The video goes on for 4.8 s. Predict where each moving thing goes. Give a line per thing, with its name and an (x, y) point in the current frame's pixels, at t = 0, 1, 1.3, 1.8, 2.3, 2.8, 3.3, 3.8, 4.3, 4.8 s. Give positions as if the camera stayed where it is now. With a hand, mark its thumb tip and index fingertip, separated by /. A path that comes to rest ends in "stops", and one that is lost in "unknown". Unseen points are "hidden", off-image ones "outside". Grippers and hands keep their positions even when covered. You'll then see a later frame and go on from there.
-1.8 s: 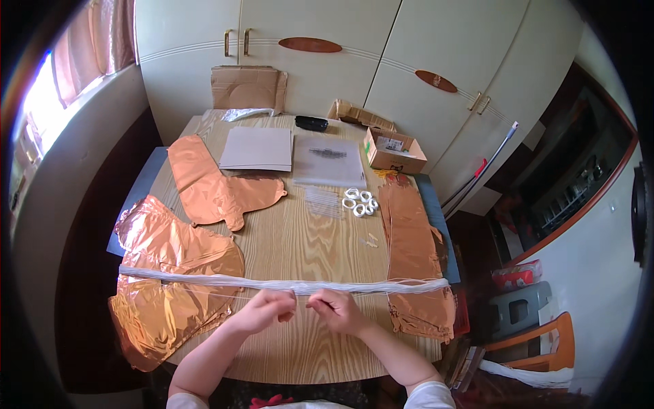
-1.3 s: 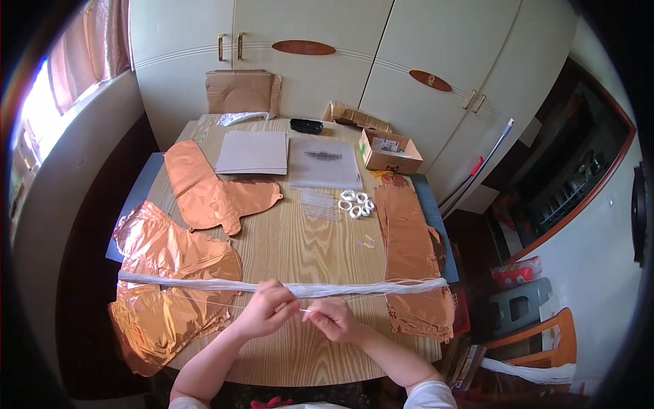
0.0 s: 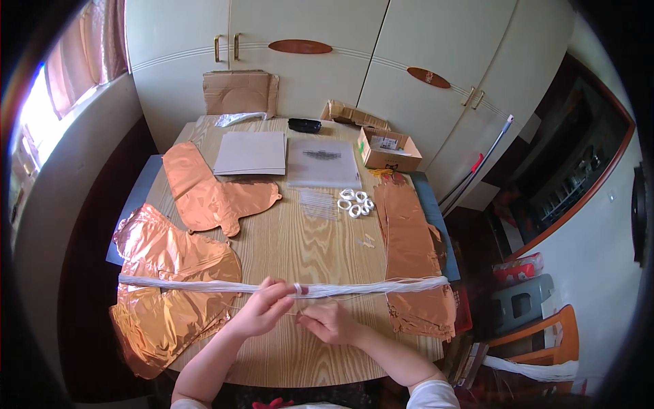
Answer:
white ribbon strand coil: (298, 289) (302, 315) (303, 312) (298, 292) (302, 295) (292, 288) (301, 316) (316, 276) (329, 242) (339, 215)
left hand: (290, 300)/(300, 301) (292, 312)/(304, 309) (294, 314)/(304, 306) (293, 301)/(304, 293) (294, 306)/(304, 297) (292, 298)/(299, 288) (300, 322)/(307, 319) (300, 335)/(301, 331) (299, 330)/(297, 317) (281, 282)/(278, 277)
right hand: (304, 313)/(305, 312) (308, 307)/(308, 301) (309, 303)/(310, 297) (312, 307)/(310, 295) (308, 298)/(299, 287) (308, 302)/(302, 289) (310, 317)/(300, 311) (310, 327)/(306, 323) (308, 325)/(306, 321) (341, 221)/(345, 221)

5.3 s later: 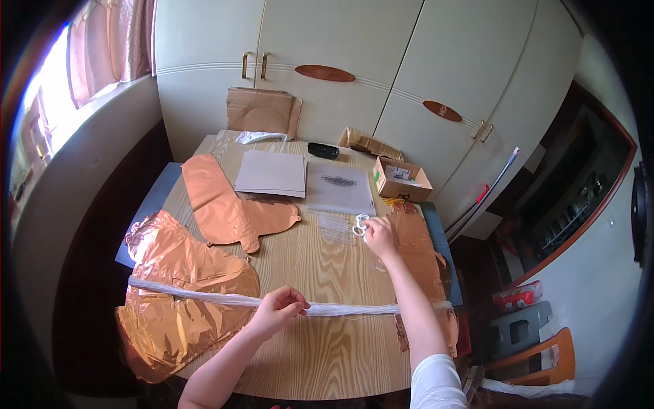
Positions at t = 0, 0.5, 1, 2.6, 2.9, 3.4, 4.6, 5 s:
white ribbon strand coil: (366, 227) hidden hidden (386, 232) stops
white ribbon strand coil: hidden hidden hidden hidden hidden (320, 310) (302, 308) (298, 306)
left hand: (302, 302)/(303, 302) (302, 303)/(303, 302) (304, 303)/(304, 302) (309, 316)/(310, 311) (312, 314)/(310, 309) (317, 316)/(316, 313) (291, 304)/(297, 303) (295, 308)/(301, 309)
right hand: (371, 226)/(366, 221) (363, 233)/(364, 217) (372, 238)/(372, 221) (337, 309)/(339, 309) (339, 309)/(341, 308) (328, 318)/(324, 305) (311, 308)/(308, 309) (308, 310)/(307, 308)

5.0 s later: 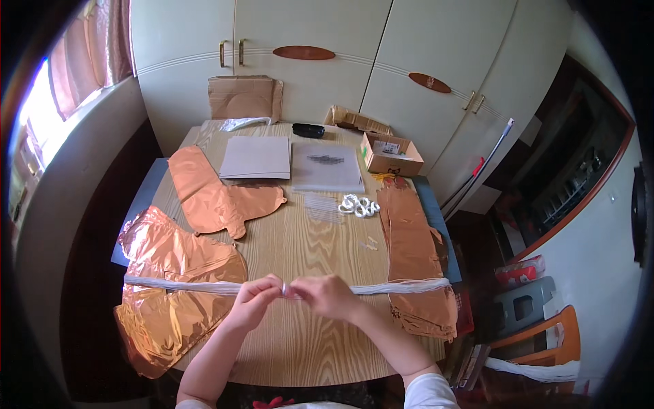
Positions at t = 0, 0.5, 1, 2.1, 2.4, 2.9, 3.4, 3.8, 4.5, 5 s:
white ribbon strand coil: (284, 289) (292, 296) (287, 267) (284, 287) (286, 289) (288, 277) (283, 275) (297, 289) (291, 285) (288, 275)
left hand: (281, 291)/(287, 291) (278, 292)/(288, 293) (279, 281)/(287, 271) (282, 290)/(290, 292) (281, 291)/(292, 291) (283, 285)/(293, 280) (281, 283)/(291, 275) (295, 296)/(299, 292) (288, 293)/(296, 286) (284, 284)/(290, 275)
right hand: (295, 293)/(294, 290) (298, 293)/(298, 292) (296, 299)/(293, 300) (296, 285)/(298, 284) (297, 285)/(296, 284) (294, 292)/(293, 289) (293, 285)/(291, 282) (301, 281)/(301, 276) (295, 274)/(292, 275) (294, 281)/(297, 276)

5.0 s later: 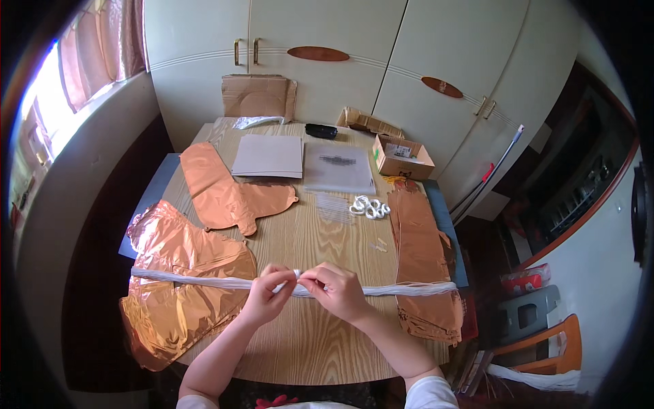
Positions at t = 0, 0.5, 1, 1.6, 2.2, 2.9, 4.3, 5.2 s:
white ribbon strand coil: (297, 274) (290, 265) (293, 280) (295, 268) (293, 271) (302, 290) (306, 299) (301, 287)
left hand: (293, 283)/(299, 274) (291, 281)/(298, 264) (291, 286)/(299, 284) (288, 282)/(300, 265) (290, 281)/(292, 267) (303, 292)/(309, 288) (306, 303)/(302, 281) (297, 288)/(293, 276)
right hand: (303, 279)/(306, 275) (302, 280)/(304, 275) (302, 277)/(301, 277) (310, 271)/(294, 270) (317, 271)/(302, 268) (315, 290)/(301, 282) (314, 301)/(313, 297) (312, 289)/(307, 286)

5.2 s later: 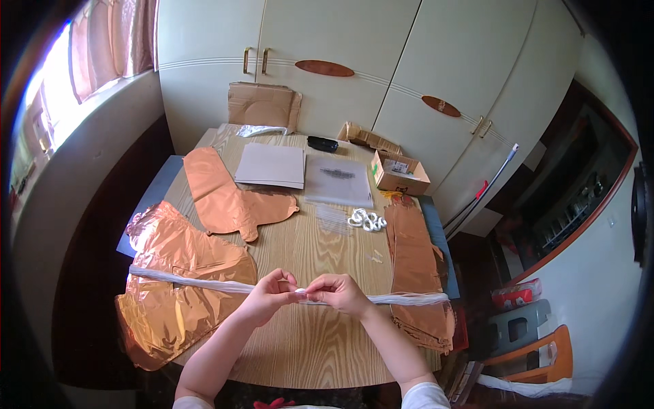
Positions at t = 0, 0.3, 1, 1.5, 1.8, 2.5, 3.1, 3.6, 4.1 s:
white ribbon strand coil: (300, 292) (351, 228) (365, 216) hidden hidden hidden hidden hidden hidden
white ribbon strand coil: hidden hidden hidden hidden hidden hidden (319, 297) (327, 263) (326, 265)
left hand: (297, 294)/(294, 282) (294, 289)/(292, 279) (297, 292)/(297, 283) (295, 287)/(295, 281) (299, 294)/(298, 288) (307, 300)/(307, 294) (312, 301)/(311, 296) (326, 271)/(327, 263) (316, 263)/(316, 272)
right hand: (311, 295)/(307, 292) (354, 236)/(352, 234) (370, 220)/(366, 214) (356, 249)/(351, 238) (327, 299)/(326, 294) (329, 298)/(331, 296) (330, 298)/(332, 295) (328, 276)/(322, 261) (338, 270)/(335, 272)

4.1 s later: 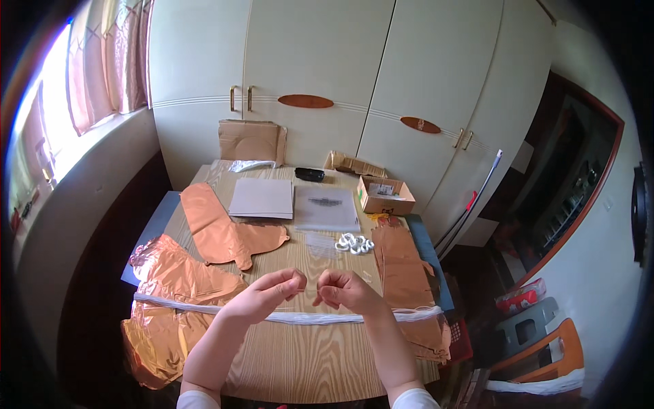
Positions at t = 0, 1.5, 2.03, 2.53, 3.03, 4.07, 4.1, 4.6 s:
white ribbon strand coil: (310, 284) (301, 254) (298, 307) (291, 265) (300, 302) (310, 288) (313, 295) (308, 279)
left hand: (299, 282)/(300, 292) (296, 272)/(299, 270) (287, 296)/(301, 293) (290, 286)/(299, 276) (288, 298)/(299, 294) (302, 292)/(311, 286) (302, 293)/(313, 287) (303, 293)/(314, 282)
right hand: (322, 288)/(320, 291) (306, 294)/(308, 293) (318, 284)/(317, 285) (308, 292)/(310, 291) (312, 293)/(311, 289) (323, 286)/(320, 286) (322, 285)/(320, 285) (316, 293)/(316, 291)

